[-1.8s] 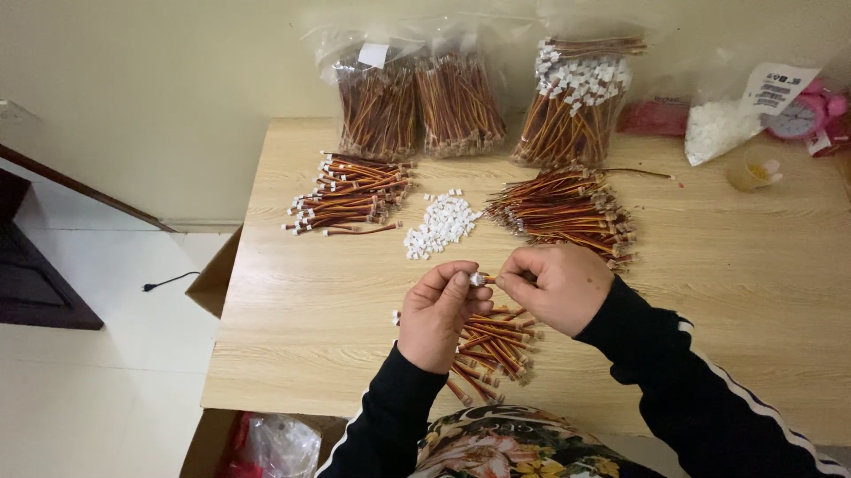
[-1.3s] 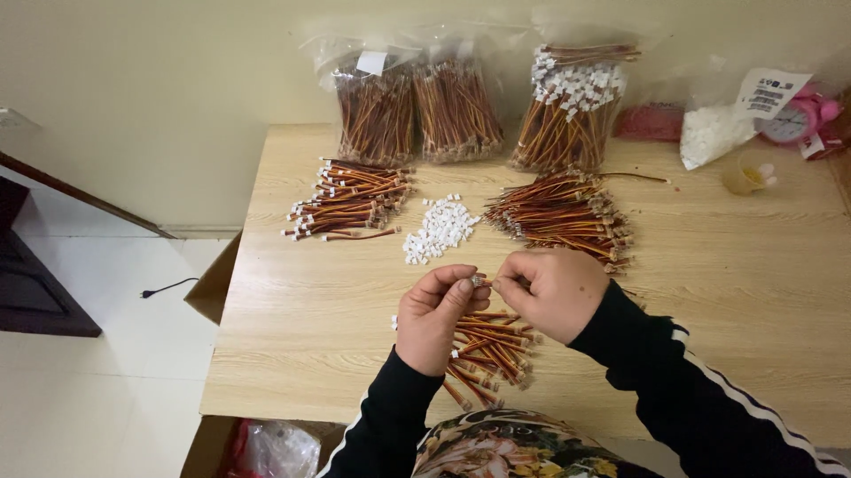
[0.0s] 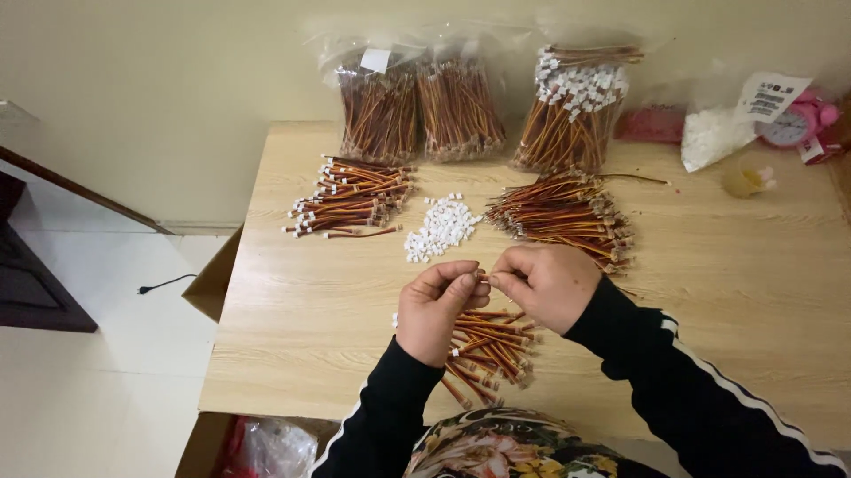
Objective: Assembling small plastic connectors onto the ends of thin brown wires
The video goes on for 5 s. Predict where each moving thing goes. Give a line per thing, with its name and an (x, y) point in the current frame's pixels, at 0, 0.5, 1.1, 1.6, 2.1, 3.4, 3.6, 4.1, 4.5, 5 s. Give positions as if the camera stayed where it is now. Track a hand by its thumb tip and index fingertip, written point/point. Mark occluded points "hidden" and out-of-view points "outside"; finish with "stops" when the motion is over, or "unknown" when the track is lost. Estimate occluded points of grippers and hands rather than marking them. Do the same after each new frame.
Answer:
brown and orange wire: hidden hidden hidden hidden hidden hidden hidden (576, 251) (533, 261) (504, 272)
left hand: (469, 279)/(473, 267) (465, 280)/(469, 268) (463, 278)/(468, 267) (460, 280)/(466, 269) (457, 281)/(464, 276) (434, 323)/(437, 318) (432, 325)/(436, 318) (437, 323)/(439, 315) (510, 284)/(496, 247) (497, 277)/(506, 274)
right hand: (495, 282)/(503, 285) (484, 279)/(490, 285) (482, 279)/(490, 282) (477, 284)/(485, 289) (474, 279)/(479, 289) (540, 246)/(568, 258) (539, 250)/(571, 260) (589, 229)/(592, 228) (551, 225)/(560, 238) (500, 254)/(515, 261)

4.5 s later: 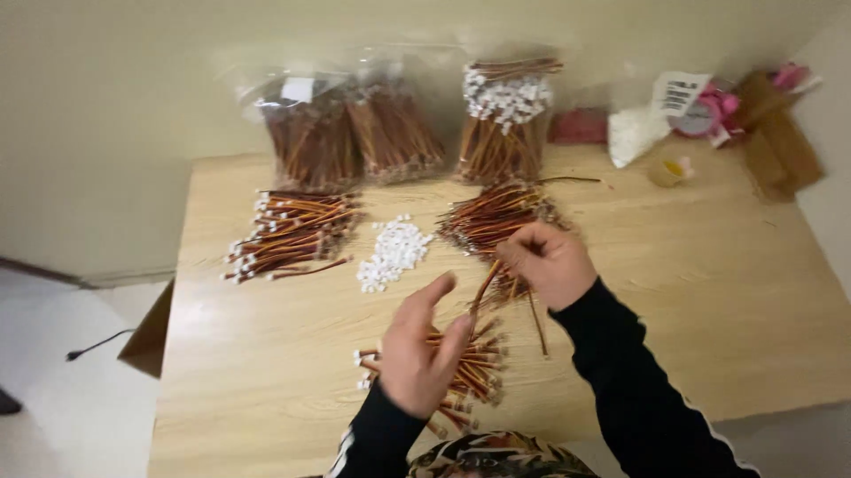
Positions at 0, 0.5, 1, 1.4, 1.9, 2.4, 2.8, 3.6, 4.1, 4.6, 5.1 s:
brown and orange wire: (485, 284) (457, 303) (470, 287) (444, 313) (437, 323) (432, 327) (433, 319) (429, 337) (436, 325) (448, 312) (438, 295)
left hand: (464, 318)/(446, 278) (451, 307)/(460, 302) (420, 327)/(427, 327) (419, 326)/(425, 326) (417, 331)/(422, 334) (424, 331)/(427, 337) (388, 314)/(411, 318) (420, 336)/(424, 341) (385, 316)/(381, 308) (388, 296)/(380, 296) (392, 292)/(397, 296)
right hand: (498, 246)/(509, 257) (450, 287)/(466, 291) (510, 244)/(522, 247) (452, 303)/(454, 299) (444, 319)/(447, 317) (433, 323)/(440, 320) (439, 318)/(450, 317) (434, 334)/(437, 335) (437, 327)/(440, 329) (451, 310)/(454, 318) (441, 296)/(446, 302)

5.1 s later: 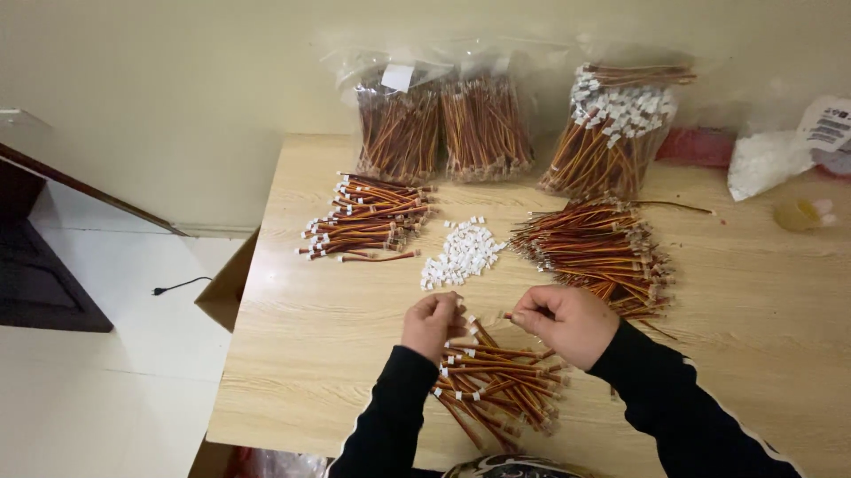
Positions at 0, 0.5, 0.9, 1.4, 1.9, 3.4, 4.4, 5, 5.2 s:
brown and orange wire: (512, 316) (511, 359) (511, 362) (513, 357) (512, 356) (512, 356) (508, 355) stops
small white plastic connector: (459, 304) (498, 353) (495, 351) (497, 354) (497, 352) stops
left hand: (458, 298)/(461, 303) (489, 346)/(504, 340) (483, 350)/(493, 341) (484, 354)/(490, 344) (485, 353)/(493, 343) (486, 349)/(492, 338) stops
right hand: (516, 319)/(520, 325) (508, 362)/(518, 373) (514, 363)/(523, 372) (522, 360)/(530, 369) (521, 361)/(532, 368) (518, 363)/(527, 366) (515, 360)/(526, 363) (511, 359)/(520, 362) (515, 358)/(520, 358)

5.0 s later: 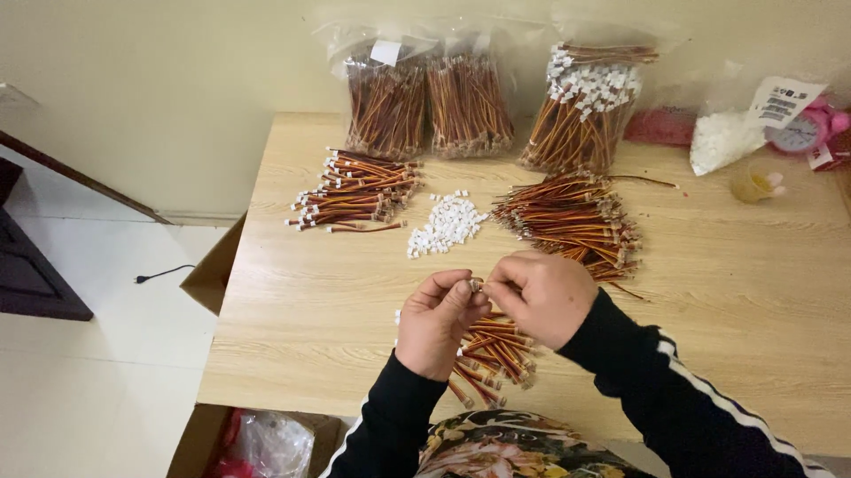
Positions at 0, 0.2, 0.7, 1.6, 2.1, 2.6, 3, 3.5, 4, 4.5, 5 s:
brown and orange wire: (484, 285) (485, 284) (479, 287) (481, 281) (483, 279) (483, 280) (485, 289) (484, 281) (478, 293) (474, 290) (463, 280)
small white plastic connector: (475, 284) (478, 283) (473, 282) (471, 280) (474, 278) (475, 278) (477, 286) (471, 280) (473, 292) (468, 293) (458, 281)
right hand: (489, 286)/(497, 290) (492, 286)/(497, 288) (487, 286)/(497, 292) (491, 278)/(494, 289) (490, 273)/(494, 285) (491, 281)/(496, 288) (487, 285)/(498, 296) (491, 282)/(497, 292) (481, 292)/(489, 302) (479, 292)/(488, 299) (468, 281)/(473, 290)

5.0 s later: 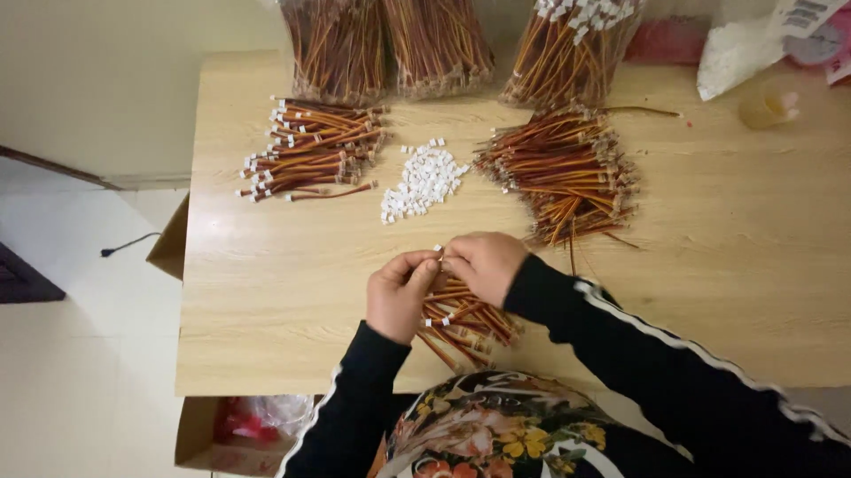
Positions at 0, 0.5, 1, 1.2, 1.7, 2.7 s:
bunch of wires with white connectors: (459, 312) (449, 301) (424, 309) (422, 310) (421, 314) (321, 174)
left hand: (436, 265)/(439, 258) (390, 310)/(385, 296) (448, 345)/(443, 333) (446, 353)/(446, 323) (426, 333)/(396, 293) (324, 199)/(315, 188)
right hand: (449, 266)/(456, 273) (473, 335)/(469, 275) (444, 324)/(449, 299) (433, 328)/(442, 311) (423, 330)/(427, 289) (469, 285)/(473, 248)

